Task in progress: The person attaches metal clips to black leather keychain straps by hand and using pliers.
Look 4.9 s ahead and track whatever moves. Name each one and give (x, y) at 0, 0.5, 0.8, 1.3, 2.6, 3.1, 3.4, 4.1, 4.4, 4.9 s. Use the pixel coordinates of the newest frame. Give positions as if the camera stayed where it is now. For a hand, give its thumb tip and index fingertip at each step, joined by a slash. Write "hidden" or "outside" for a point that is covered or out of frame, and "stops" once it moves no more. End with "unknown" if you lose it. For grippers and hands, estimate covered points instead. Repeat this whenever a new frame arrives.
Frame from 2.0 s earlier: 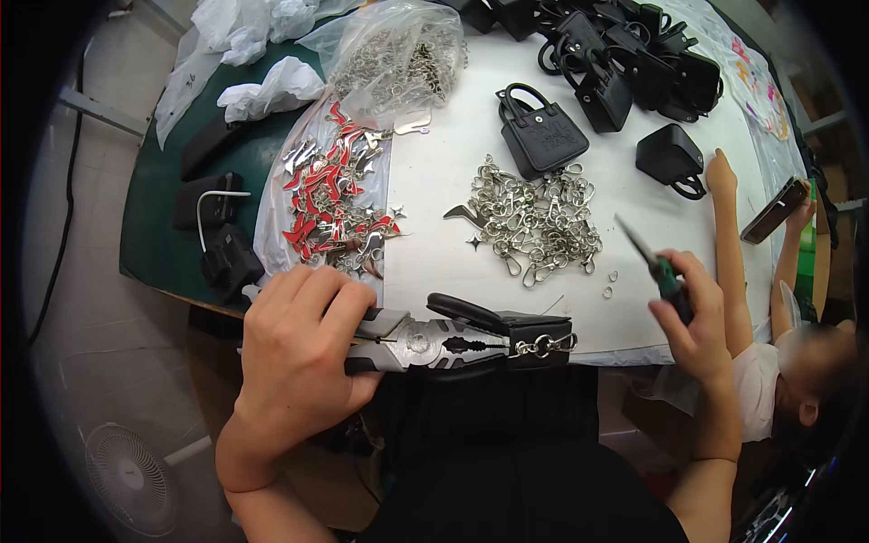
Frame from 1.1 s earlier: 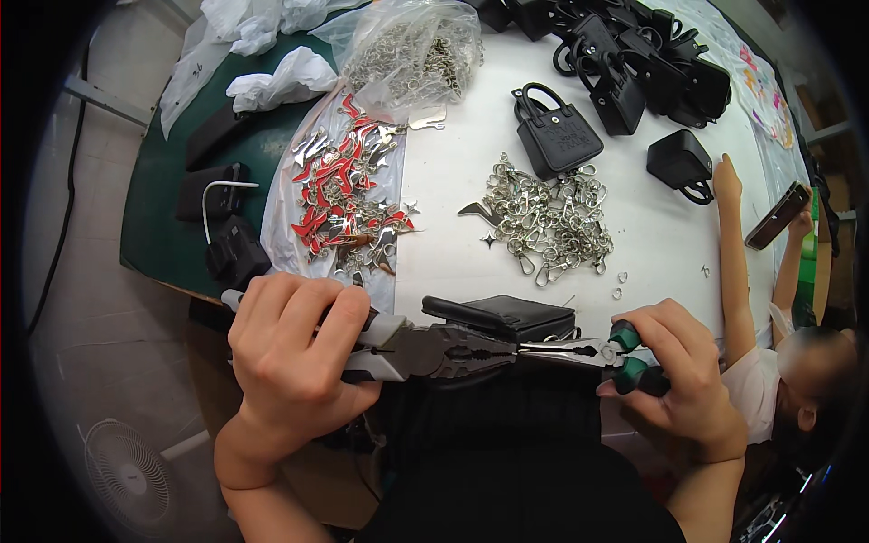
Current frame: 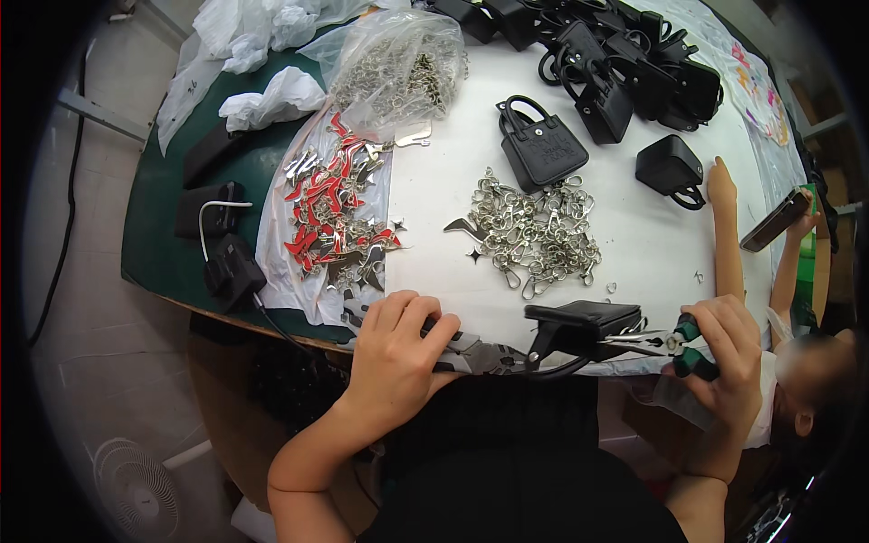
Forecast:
green-handled needle-nose pliers: (678, 345) (663, 246) stops
mini black leather handbag: (587, 330) (482, 306) (487, 303) (487, 303) (487, 303) (487, 303) (487, 303) (487, 303) (487, 303) (473, 287)
high-heel charm with chain: hidden hidden hidden hidden (430, 180) (514, 218) (522, 213) (544, 224) (591, 226) (551, 305)
left hand: (458, 368)/(449, 326) (447, 316)/(464, 268) (421, 276)/(420, 220) (375, 179)/(371, 167) (417, 162)/(427, 163) (508, 191)/(511, 199) (502, 187)/(503, 191) (499, 188)/(511, 194) (500, 254)/(480, 226) (495, 359)/(457, 331)
right hand: (666, 368)/(690, 312) (655, 271)/(678, 227) (627, 257)/(632, 214) (492, 183)/(496, 180) (539, 231)/(529, 216) (525, 238)/(526, 230) (550, 219)/(544, 213) (578, 212)/(568, 206) (601, 227)/(599, 213) (518, 306)/(529, 294)

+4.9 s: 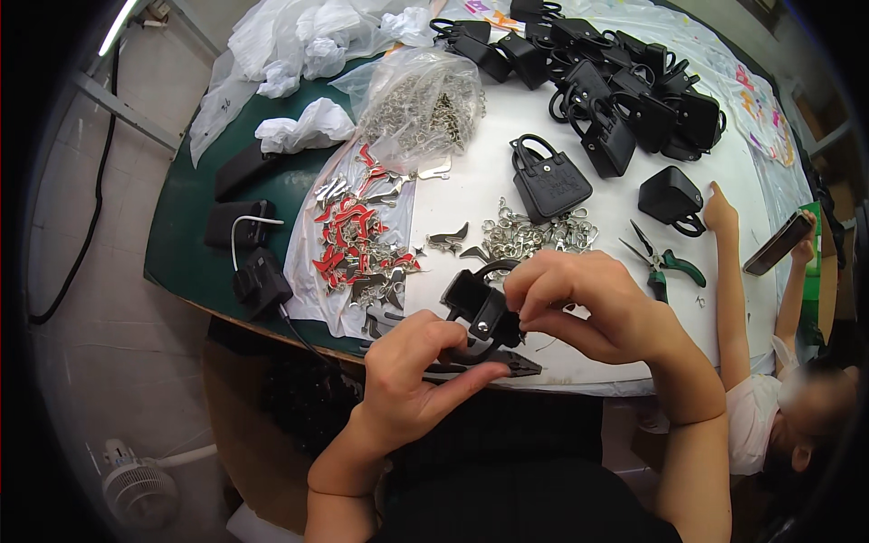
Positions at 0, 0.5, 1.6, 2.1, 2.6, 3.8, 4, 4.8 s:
grey-handled combination pliers: (475, 360) (475, 360) (475, 360) (475, 360) (475, 360) (464, 382) (465, 384) (416, 350)
mini black leather handbag: (483, 307) (479, 362) (506, 359) (503, 337) (491, 318) (541, 346) (543, 346) (506, 318)
high-heel charm with chain: (551, 323) (515, 383) (513, 326) (530, 351) (539, 348) hidden hidden (539, 345)
left hand: (501, 372)/(467, 344) (471, 335)/(475, 308) (516, 351)/(497, 322) (530, 363)/(520, 338) (519, 361)/(527, 348) (437, 412)/(415, 372) (431, 416)/(411, 374) (381, 366)/(384, 321)
right hand: (523, 323)/(531, 312) (525, 388)/(525, 373) (516, 342)/(513, 317) (536, 361)/(531, 337) (541, 359)/(550, 345) (569, 399)/(580, 385) (570, 406)/(577, 391) (662, 299)/(690, 255)

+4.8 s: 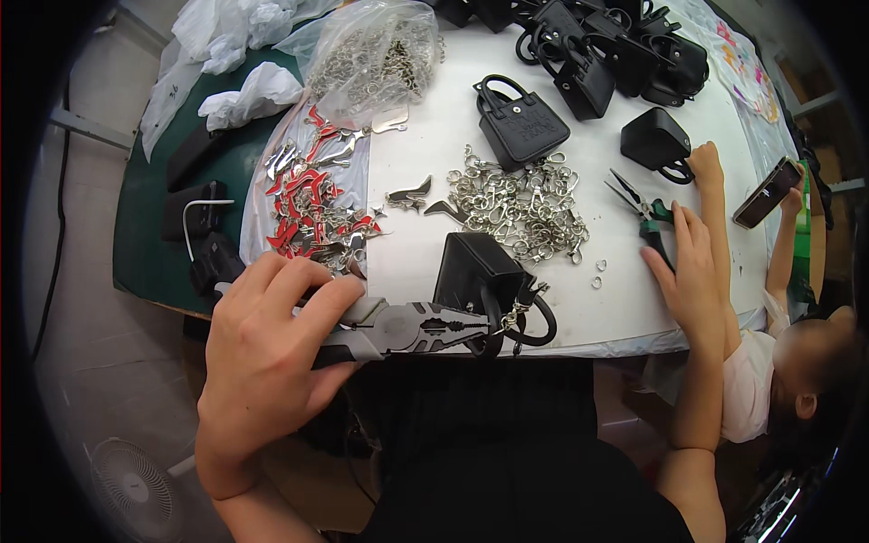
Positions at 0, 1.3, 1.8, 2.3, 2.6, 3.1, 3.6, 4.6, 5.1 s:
grey-handled combination pliers: (380, 329) (355, 361) (354, 357) (357, 348) (356, 344) (376, 333) (395, 323) stops
green-handled needle-nose pliers: (650, 219) (600, 355) (592, 355) (591, 348) (591, 346) (649, 338) (644, 274) (648, 231) (648, 231)
mini black leather handbag: (482, 281) (460, 327) (450, 316) (444, 290) (444, 291) (516, 314) (499, 333) (495, 367) (472, 362)
high-heel charm with chain: (523, 310) (511, 347) (500, 338) (504, 311) (502, 312) (573, 319) (557, 309) hidden hidden
left hand: (346, 349)/(340, 299) (364, 373)/(324, 322) (367, 373)/(322, 324) (343, 368)/(314, 304) (344, 362)/(313, 297) (395, 353)/(354, 317) (517, 379)/(524, 277) (484, 412)/(498, 314) (477, 404)/(474, 320)
right hand: (650, 250)/(678, 204) (594, 390)/(634, 305) (591, 382)/(624, 307) (577, 396)/(602, 316) (577, 395)/(602, 311) (636, 381)/(663, 292) (642, 314)/(644, 259) (526, 334)/(520, 320) (519, 311)/(496, 306)

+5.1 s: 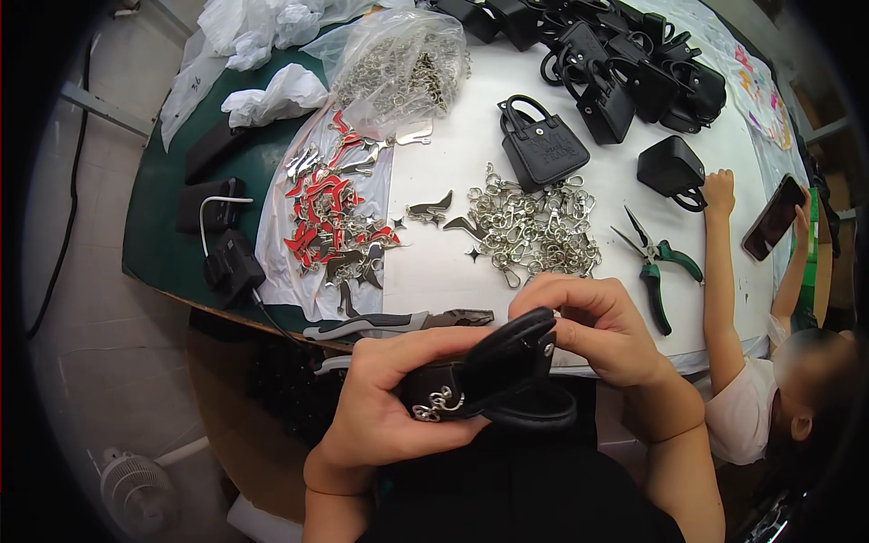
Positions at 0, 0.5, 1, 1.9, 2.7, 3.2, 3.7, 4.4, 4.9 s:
mini black leather handbag: (486, 376) (444, 393) hidden hidden hidden hidden hidden hidden hidden
mini black leather handbag: (545, 149) (545, 149) (545, 149) (545, 149) (545, 149) (545, 149) (545, 149) (545, 149) (537, 165)
silver clasp with chain: hidden hidden hidden (550, 264) (576, 220) (554, 212) (548, 198) (599, 200) (627, 234)
left hand: (487, 417)/(491, 336) (433, 422)/(436, 359) (264, 444)/(238, 409) (543, 277)/(554, 261) (556, 226)/(542, 222) (559, 226)/(555, 208) (546, 201)/(529, 205) (524, 145)/(488, 121) (535, 224)/(526, 123)
right hand: (535, 330)/(513, 324) (526, 367)/(501, 351) (499, 204)/(493, 193) (615, 284)/(618, 273) (600, 235)/(591, 230) (573, 219)/(563, 216) (577, 225)/(571, 215) (602, 203)/(603, 196) (620, 204)/(613, 195)

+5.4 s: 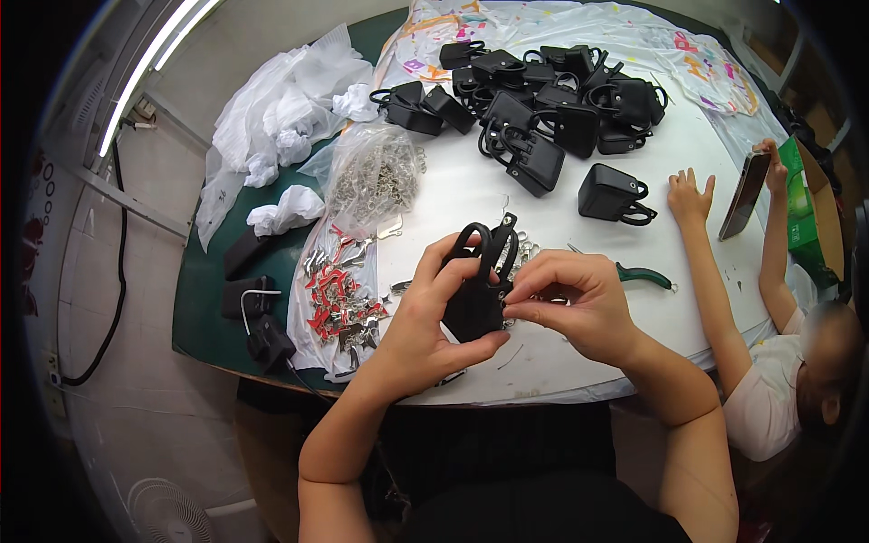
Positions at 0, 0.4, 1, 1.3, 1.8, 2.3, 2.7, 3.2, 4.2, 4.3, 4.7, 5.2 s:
grey-handled combination pliers: (448, 376) (430, 377) (408, 378) (401, 382) (392, 360) (404, 363) (374, 349) (371, 358) (373, 372) (379, 375) (427, 379) (424, 381)
green-handled needle-nose pliers: (626, 274) (626, 274) (626, 274) (626, 274) (626, 274) (626, 274) (618, 282) (549, 355) (531, 370) (551, 366) (569, 351) (626, 262)
mini black leather handbag: (475, 299) (470, 304) (493, 297) (485, 334) (485, 361) (488, 348) (473, 337) (460, 360) (463, 373) (481, 373) (488, 363) (431, 353)
silver clasp with chain: (506, 310) (499, 309) hidden hidden hidden (498, 352) (466, 334) (458, 353) (464, 358) (485, 360) (509, 348) (459, 364)
left hand: (502, 339)/(491, 275) (492, 348)/(486, 287) (441, 396)/(412, 364) (406, 404)/(383, 393) (358, 387)/(340, 372) (366, 383)/(351, 370) (349, 371)/(333, 340) (335, 375)/(336, 336) (352, 386)/(343, 342) (374, 394)/(354, 351) (458, 398)/(431, 349) (429, 364)/(429, 333)
right hand: (512, 313)/(510, 303) (507, 310)/(508, 299) (505, 311)/(520, 299) (501, 332)/(514, 317) (492, 364)/(503, 350) (503, 369)/(510, 337) (617, 318)/(637, 262) (562, 374)/(564, 313) (553, 394)/(551, 340) (580, 393)/(576, 334) (584, 378)/(589, 327) (621, 288)/(629, 254)

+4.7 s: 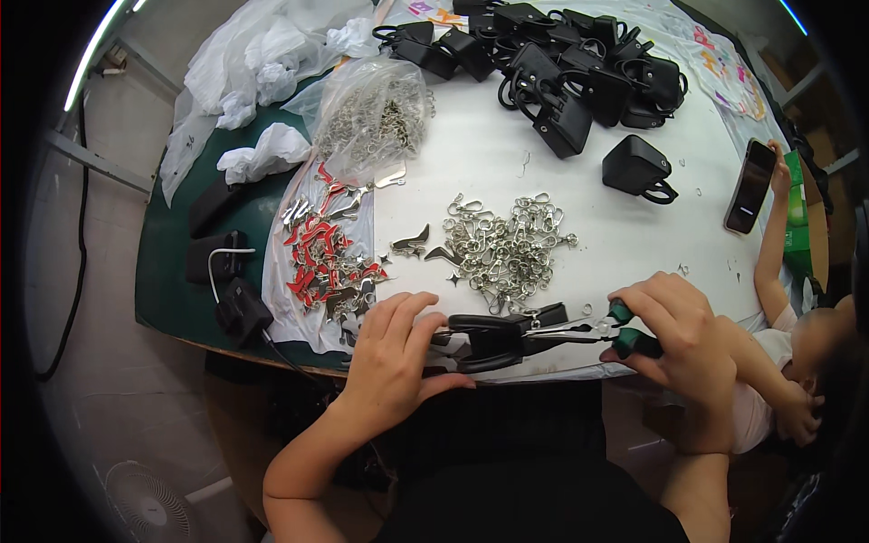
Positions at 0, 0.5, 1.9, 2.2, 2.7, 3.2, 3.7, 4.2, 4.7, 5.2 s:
green-handled needle-nose pliers: (615, 330) (652, 242) stops
mini black leather handbag: (509, 337) (440, 324) (454, 318) (446, 327) (460, 292) (450, 315) (450, 315) (450, 315) (462, 314) (496, 269)
silver clasp with chain: (532, 320) (473, 337) hidden hidden hidden hidden hidden hidden hidden hidden
high-heel charm with chain: hidden hidden (399, 212) (406, 219) (413, 213) (419, 221) (456, 249) (460, 250) hidden hidden
left hand: (465, 373)/(441, 318) (438, 337)/(440, 301) (395, 221)/(408, 215) (399, 226)/(416, 218) (404, 221)/(422, 207) (409, 230)/(429, 225) (448, 263)/(458, 256) (443, 253)/(463, 249) (470, 352)/(441, 338) (420, 273)/(419, 248)
right hand: (609, 356)/(623, 304) (636, 263)/(650, 230) (479, 324)/(480, 304) (486, 358)/(477, 344) (487, 343)/(468, 331) (486, 306)/(484, 291) (500, 283)/(494, 267) (515, 271)/(504, 266) (502, 284)/(504, 274) (524, 332)/(520, 317)

